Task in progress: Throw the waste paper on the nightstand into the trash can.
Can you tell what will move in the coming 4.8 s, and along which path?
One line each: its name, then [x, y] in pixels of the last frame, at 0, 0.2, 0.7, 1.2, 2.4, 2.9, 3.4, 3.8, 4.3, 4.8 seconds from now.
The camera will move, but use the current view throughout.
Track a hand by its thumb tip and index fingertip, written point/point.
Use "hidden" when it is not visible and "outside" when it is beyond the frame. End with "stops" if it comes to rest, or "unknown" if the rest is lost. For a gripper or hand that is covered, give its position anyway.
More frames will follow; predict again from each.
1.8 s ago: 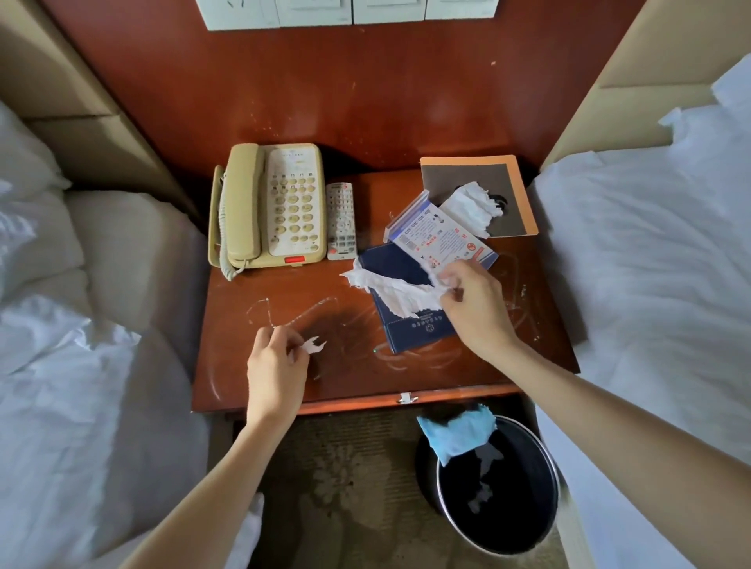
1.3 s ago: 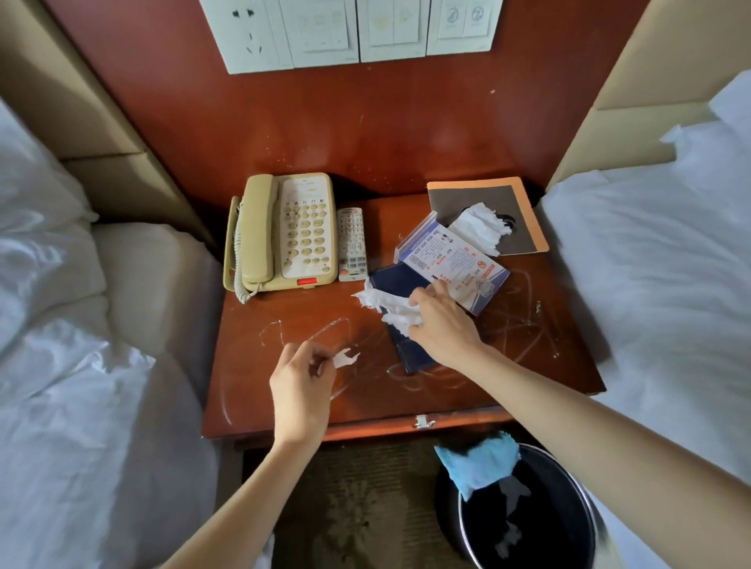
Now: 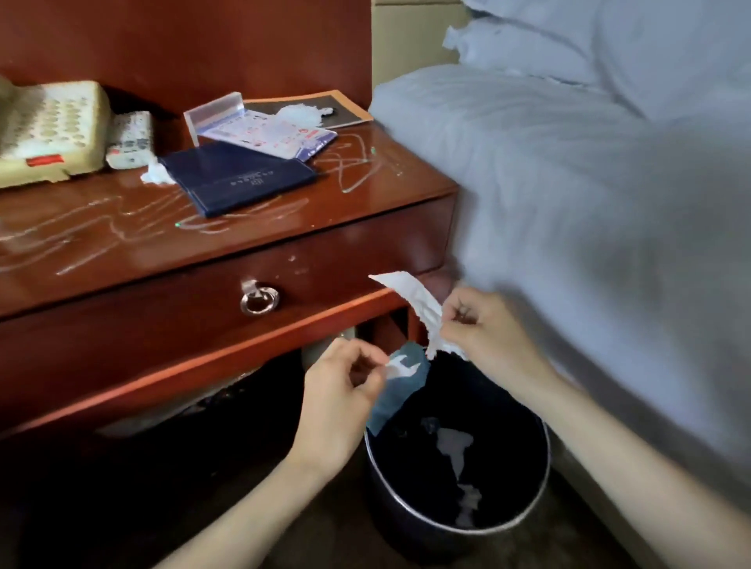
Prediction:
small white tissue scrap: [400, 368] [416, 405] [408, 467] hidden hidden hidden hidden hidden hidden hidden
long white tissue: [422, 305] [430, 373] [443, 465] stops
torn white tissue piece: [156, 174] [156, 174] [156, 174] [156, 174] [162, 169] [146, 162] [101, 8] [203, 17] [422, 317] [454, 419]
large crumpled white tissue: [302, 115] [302, 115] [302, 115] [302, 115] [277, 108] [278, 103] [252, 45] [295, 45] [449, 291] [482, 409]
left hand: [386, 368]/[392, 367] [398, 404]/[406, 402] [403, 411]/[412, 408] [254, 287]/[263, 283] [157, 165]/[156, 166] [129, 152]/[126, 153] [85, 4]/[82, 16] [222, 42]/[212, 51] [399, 307]/[395, 316] [426, 409]/[433, 411]
right hand: [445, 334]/[447, 334] [466, 385]/[458, 390] [467, 406]/[466, 408] [340, 215]/[335, 222] [291, 100]/[288, 110] [295, 96]/[298, 105] [276, 15]/[265, 32] [322, 48]/[305, 29] [468, 283]/[452, 275] [498, 392]/[481, 393]

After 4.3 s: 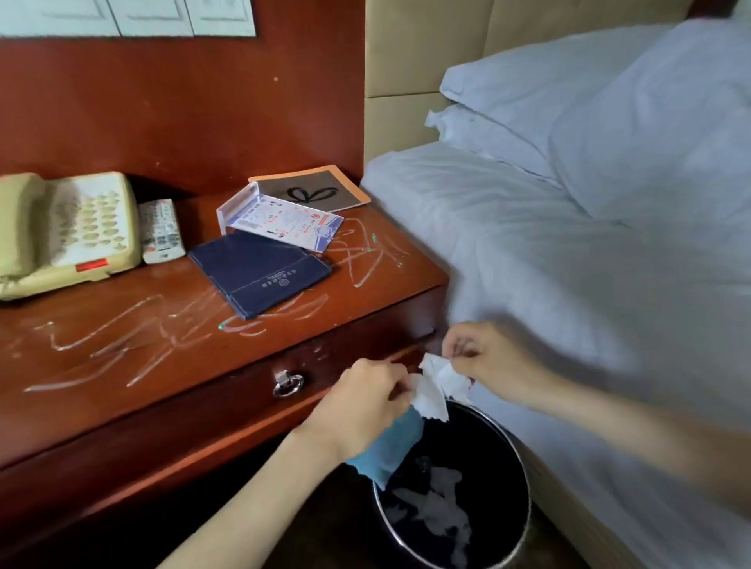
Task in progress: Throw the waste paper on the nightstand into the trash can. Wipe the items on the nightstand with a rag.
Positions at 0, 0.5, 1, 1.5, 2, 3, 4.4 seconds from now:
torn white tissue piece: [427, 399] [450, 472] hidden hidden hidden hidden hidden
large crumpled white tissue: [447, 377] [474, 462] [431, 495] [431, 495] [431, 495] [431, 495] hidden
blue rag: [390, 446] [390, 446] [390, 446] [390, 446] [390, 446] [353, 373] [345, 160]
acrylic sign stand: [280, 219] [280, 219] [280, 219] [280, 219] [280, 219] [280, 219] [264, 167]
left hand: [408, 391]/[404, 398] [427, 465]/[432, 464] [406, 386]/[410, 384] [246, 298]/[257, 289] [187, 356]/[193, 348] [217, 314]/[225, 296] [200, 144]/[200, 161]
right hand: [460, 365]/[450, 365] [486, 445]/[473, 448] [433, 363]/[423, 360] [352, 275]/[346, 273] [350, 416]/[343, 419] [366, 353]/[344, 360] [368, 107]/[363, 116]

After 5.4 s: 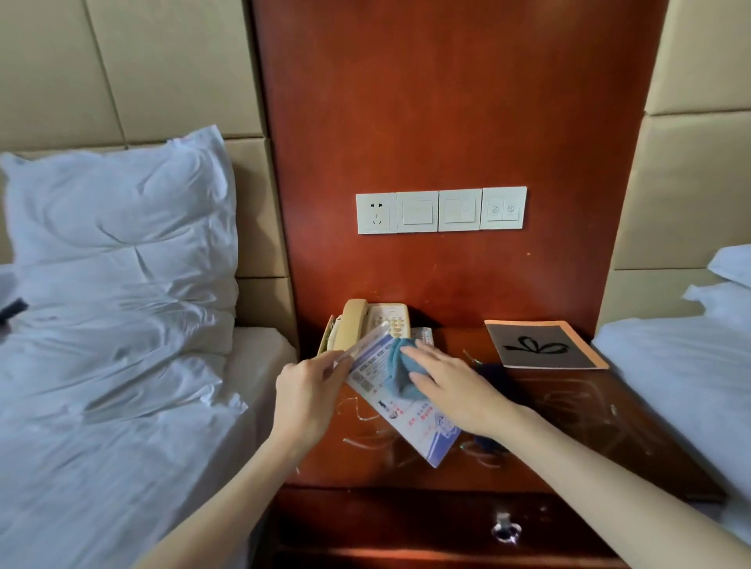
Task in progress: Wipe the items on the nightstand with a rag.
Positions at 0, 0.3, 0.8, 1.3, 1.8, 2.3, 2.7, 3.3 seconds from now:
blue rag: [404, 367] [361, 386] [380, 400] [401, 389] [410, 389] [418, 395] [431, 342] [397, 341]
acrylic sign stand: [402, 397] [365, 417] [348, 372] [378, 396] [370, 394] [350, 348] [377, 352] [363, 351]
left hand: [346, 354]/[354, 354] [320, 361]/[329, 355] [301, 350]/[305, 344] [329, 347]/[334, 335] [318, 341]/[321, 331] [290, 325]/[291, 325] [341, 346]/[310, 300] [371, 391]/[347, 310]
right hand: [410, 367]/[400, 337] [365, 404]/[354, 366] [379, 428]/[363, 388] [376, 350]/[376, 328] [381, 352]/[378, 345] [405, 350]/[401, 336] [415, 304]/[413, 293] [377, 302]/[373, 288]

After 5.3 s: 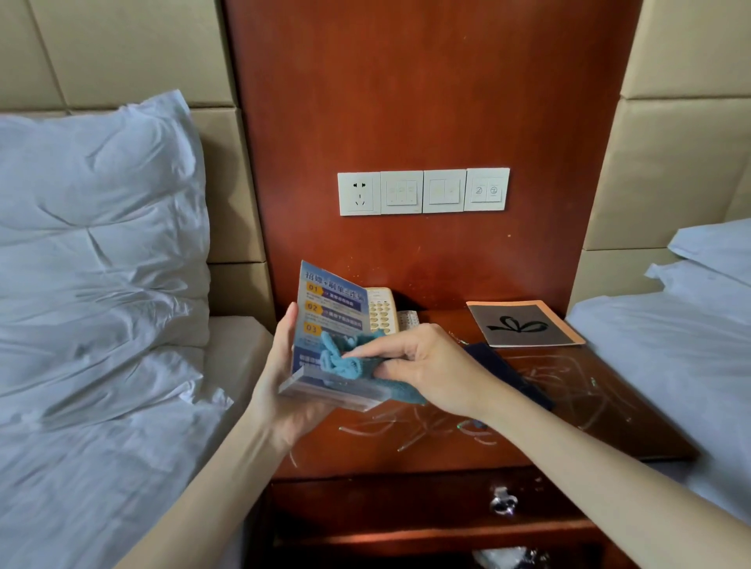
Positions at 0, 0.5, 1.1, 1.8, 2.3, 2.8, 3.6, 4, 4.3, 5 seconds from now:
blue rag: [356, 361] [323, 367] [379, 306] [323, 356] [365, 368] [366, 376] [380, 398] [385, 401] [408, 387] [461, 276]
acrylic sign stand: [333, 337] [349, 346] [365, 356] [334, 338] [317, 332] [299, 325] [312, 324] [327, 312] [365, 291] [382, 312]
left hand: [300, 310]/[353, 317] [315, 340]/[331, 310] [335, 317]/[393, 331] [307, 313]/[354, 308] unknown
right hand: [371, 367]/[342, 350] [351, 371]/[316, 354] [398, 292]/[374, 278] [345, 352]/[316, 339] [375, 362]/[346, 351] [369, 361]/[373, 338] [366, 357]/[361, 336] [357, 363]/[351, 340] [382, 344]/[386, 320] [452, 267]/[463, 241]

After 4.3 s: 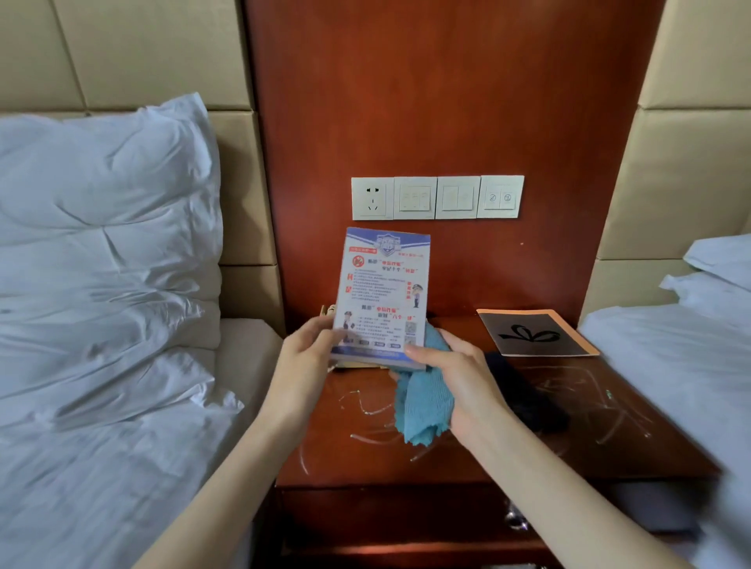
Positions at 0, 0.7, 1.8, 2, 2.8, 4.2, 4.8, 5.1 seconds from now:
blue rag: [425, 397] [480, 285] [422, 344] [393, 358] [414, 356] [262, 400] [306, 394] [341, 389]
acrylic sign stand: [383, 298] [400, 319] [407, 366] [403, 353] [413, 349] outside outside outside
left hand: [340, 329]/[355, 316] [360, 332]/[372, 343] [348, 344]/[371, 375] [339, 341]/[357, 367] [349, 333]/[373, 366] outside outside outside
right hand: [399, 352]/[403, 327] [472, 276]/[483, 249] [431, 359]/[402, 332] [403, 381]/[370, 356] [432, 376]/[393, 354] [256, 345]/[233, 330] [301, 342]/[280, 332] [336, 341]/[314, 330]

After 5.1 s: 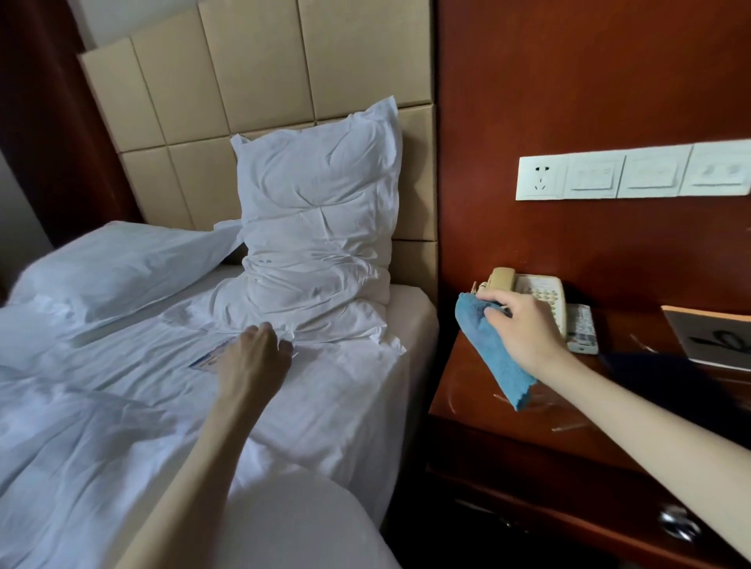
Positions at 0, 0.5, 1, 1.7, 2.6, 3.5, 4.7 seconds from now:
blue rag: [493, 348] [656, 364] outside outside [736, 370] [525, 308] [544, 312]
white remote control: [581, 328] [581, 328] [581, 328] [595, 325] [589, 324] [517, 351] [526, 299]
left hand: [280, 338]/[267, 344] [505, 338]/[501, 332] [610, 352]/[600, 326] [600, 349]/[603, 322] [587, 330]/[574, 320] [508, 338]/[533, 342] [508, 324]/[517, 286]
right hand: [493, 307]/[474, 296] [665, 316]/[660, 310] outside outside outside [522, 302]/[515, 304] [553, 264]/[526, 278]

